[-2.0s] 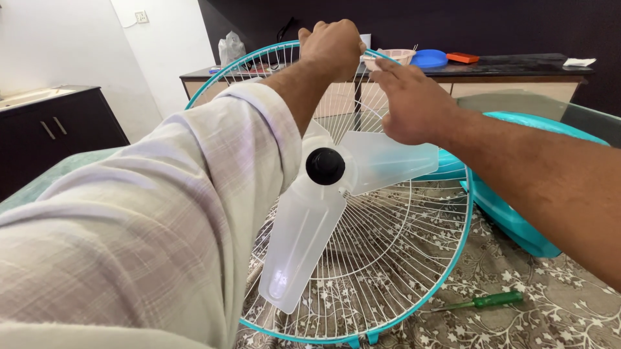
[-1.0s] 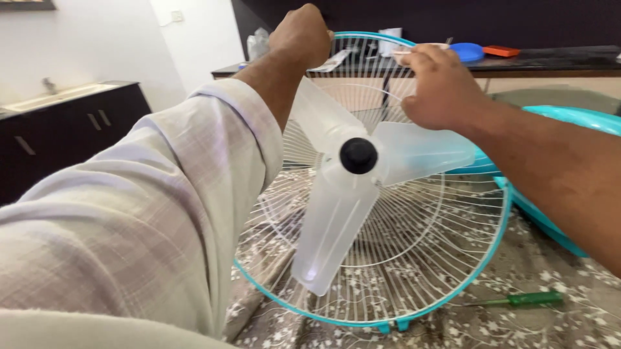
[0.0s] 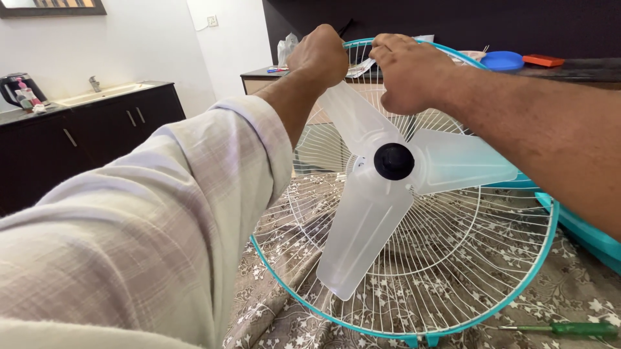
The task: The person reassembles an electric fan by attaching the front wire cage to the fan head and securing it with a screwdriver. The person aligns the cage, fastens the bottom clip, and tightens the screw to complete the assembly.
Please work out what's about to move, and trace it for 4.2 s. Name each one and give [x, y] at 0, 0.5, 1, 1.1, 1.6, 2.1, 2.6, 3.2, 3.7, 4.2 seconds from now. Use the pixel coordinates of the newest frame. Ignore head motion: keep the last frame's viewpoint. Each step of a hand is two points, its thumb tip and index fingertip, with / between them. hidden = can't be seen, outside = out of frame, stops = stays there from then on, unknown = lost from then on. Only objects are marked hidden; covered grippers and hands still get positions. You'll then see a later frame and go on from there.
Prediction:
left hand: [337, 56]/[335, 54] [340, 53]/[337, 53] [344, 50]/[339, 55] [350, 43]/[339, 57] [356, 40]/[342, 61] [354, 42]/[338, 54] [289, 84]/[282, 90] [270, 87]/[274, 103] [276, 92]/[278, 101] [284, 89]/[284, 100]
right hand: [392, 100]/[377, 49] [393, 99]/[373, 53] [395, 97]/[376, 49] [395, 96]/[375, 47] [394, 96]/[371, 50] [393, 103]/[375, 65] [368, 107]/[348, 76] [309, 127]/[288, 84] [310, 128]/[290, 87] [315, 116]/[317, 66]

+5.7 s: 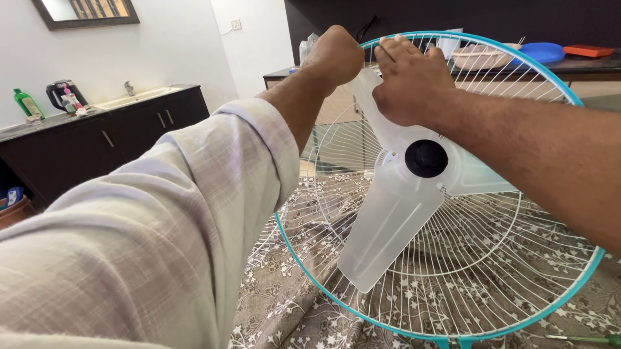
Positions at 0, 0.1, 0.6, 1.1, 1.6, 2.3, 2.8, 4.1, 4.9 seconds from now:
left hand: [353, 53]/[353, 60] [354, 53]/[354, 60] [363, 44]/[354, 62] [374, 38]/[356, 55] [418, 46]/[413, 43] [433, 57]/[443, 40] [375, 50]/[385, 42] [284, 223]/[269, 200] [329, 279]/[309, 273]
right hand: [385, 88]/[384, 45] [387, 88]/[384, 45] [384, 88]/[384, 41] [385, 87]/[389, 37] [436, 89]/[456, 42] [449, 98]/[459, 43] [518, 71]/[521, 53] [590, 224]/[608, 213] [560, 277]/[568, 267]

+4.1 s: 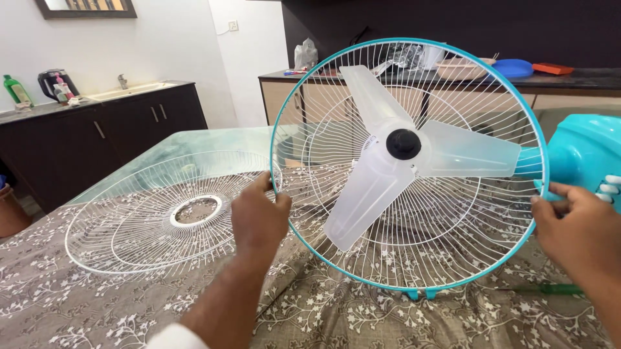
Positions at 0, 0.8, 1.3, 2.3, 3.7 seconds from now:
left hand: [282, 191]/[269, 172] [318, 239]/[301, 235] [348, 259]/[337, 256] [236, 243]/[219, 220] [394, 284]/[411, 278]
right hand: [535, 201]/[550, 193] [510, 244]/[517, 239] [465, 246]/[479, 234] [399, 292]/[402, 285] [548, 288]/[547, 282]

